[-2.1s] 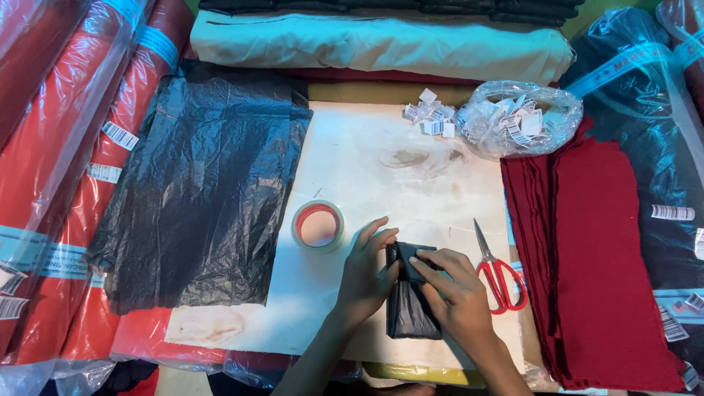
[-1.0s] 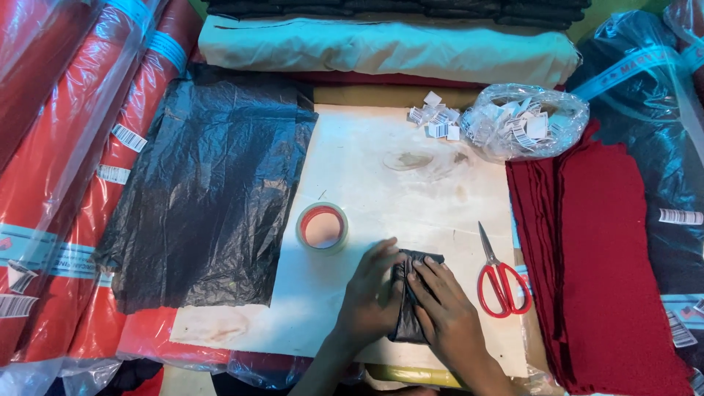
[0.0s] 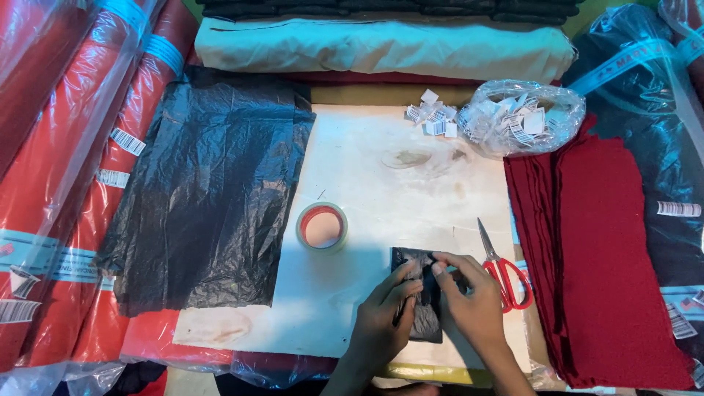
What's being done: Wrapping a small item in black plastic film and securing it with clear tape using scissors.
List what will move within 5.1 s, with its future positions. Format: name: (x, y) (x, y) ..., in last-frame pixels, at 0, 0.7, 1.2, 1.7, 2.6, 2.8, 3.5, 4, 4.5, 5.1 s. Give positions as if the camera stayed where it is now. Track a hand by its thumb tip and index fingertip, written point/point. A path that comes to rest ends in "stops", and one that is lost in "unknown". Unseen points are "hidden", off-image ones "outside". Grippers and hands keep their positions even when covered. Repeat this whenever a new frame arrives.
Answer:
roll of clear tape: (322, 227) (322, 227) (322, 227) (322, 227) (322, 227) (322, 227) (322, 227) (322, 227) (325, 227) (368, 292)
left hand: (413, 300)/(418, 285) (408, 299)/(414, 286) (411, 301)/(412, 290) (413, 308)/(412, 289) (409, 303)/(410, 289) (408, 300)/(409, 290) (413, 291)/(415, 285) (390, 281)/(397, 271) (353, 238)/(320, 200) (377, 315)/(362, 259)
right hand: (438, 267)/(434, 255) (432, 284)/(433, 292) (430, 299)/(427, 301) (423, 301)/(426, 306) (423, 294)/(426, 291) (428, 295)/(424, 287) (425, 330)/(417, 302) (410, 337)/(410, 294) (437, 325)/(446, 289) (394, 281)/(386, 263)

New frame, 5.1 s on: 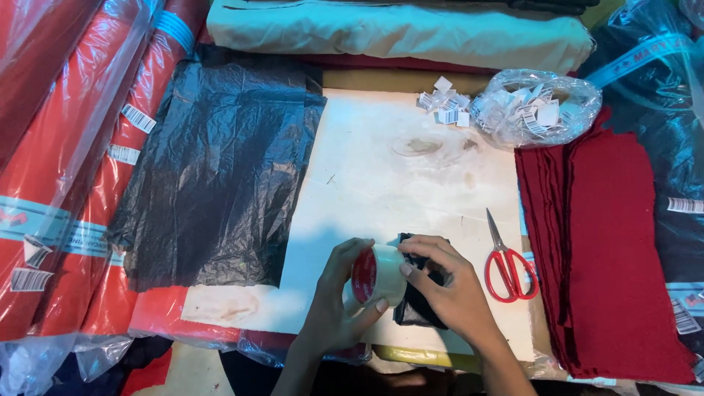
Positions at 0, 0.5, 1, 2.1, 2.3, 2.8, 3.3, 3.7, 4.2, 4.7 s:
red-handled scissors: (504, 257) (504, 257) (504, 257) (504, 257) (504, 257) (504, 262) (456, 258) (442, 263) (431, 258) (429, 252)
left hand: (387, 297)/(373, 242) (387, 298)/(379, 253) (377, 268)/(368, 237) (380, 268)/(379, 229) (385, 270)/(388, 229) (381, 276)/(381, 228) (375, 274)/(378, 235) stops
right hand: (403, 265)/(395, 248) (400, 271)/(399, 266) (391, 281)/(391, 273) (389, 225)/(388, 228) (420, 249)/(434, 215) (500, 281)/(515, 267) (465, 281)/(452, 240) (440, 297)/(421, 253) (435, 286)/(409, 248) (435, 273)/(413, 245)

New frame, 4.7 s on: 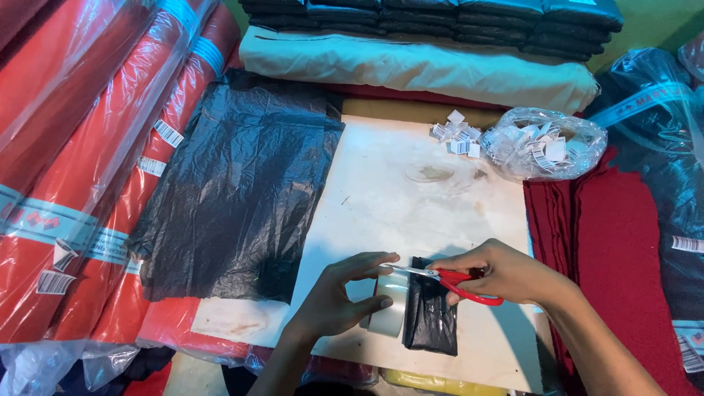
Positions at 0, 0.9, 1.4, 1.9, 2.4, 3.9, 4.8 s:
roll of clear tape: (388, 305) (376, 280) (364, 253) (353, 227) stops
red-handled scissors: (443, 277) (510, 293) (510, 296) (511, 297) stops
left hand: (391, 300)/(395, 255) (380, 258)/(372, 229) (377, 226)/(386, 200) (412, 256)/(412, 230) (443, 304)/(440, 279) (440, 314)/(439, 302) (447, 306)/(446, 300)
right hand: (449, 298)/(426, 269) (509, 310)/(526, 291) (506, 314)/(522, 290) (502, 310)/(508, 289) (466, 308)/(460, 310) (460, 303)/(457, 314) (467, 307)/(467, 309)

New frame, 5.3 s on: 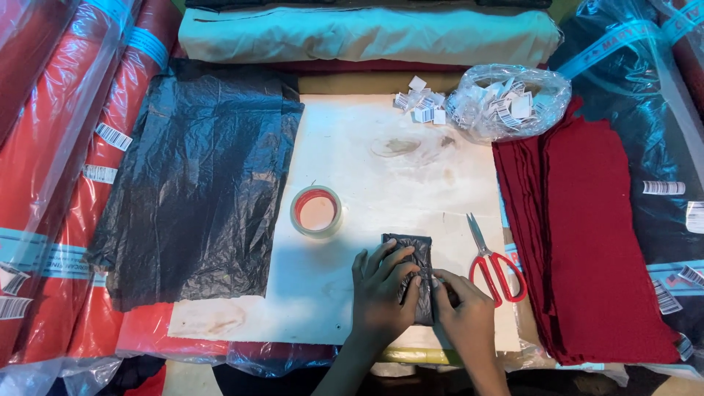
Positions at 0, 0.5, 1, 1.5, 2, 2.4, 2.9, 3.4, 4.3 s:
roll of clear tape: (316, 210) (316, 210) (316, 210) (321, 212) (352, 276) (352, 277) (352, 266) (354, 268) (359, 275)
left hand: (416, 279)/(415, 272) (416, 278)/(415, 272) (414, 277)/(415, 271) (343, 229)/(324, 186) (366, 288)/(347, 243) (368, 291)/(348, 234) (373, 272)/(358, 239) (370, 260)/(365, 248) (375, 270)/(367, 239)
right hand: (438, 287)/(436, 270) (432, 299)/(432, 269) (433, 294)/(438, 266) (459, 289)/(447, 281) (373, 260)/(365, 255) (367, 254)/(362, 253) (372, 252)/(376, 250) (368, 261)/(371, 255) (376, 228)/(372, 231)

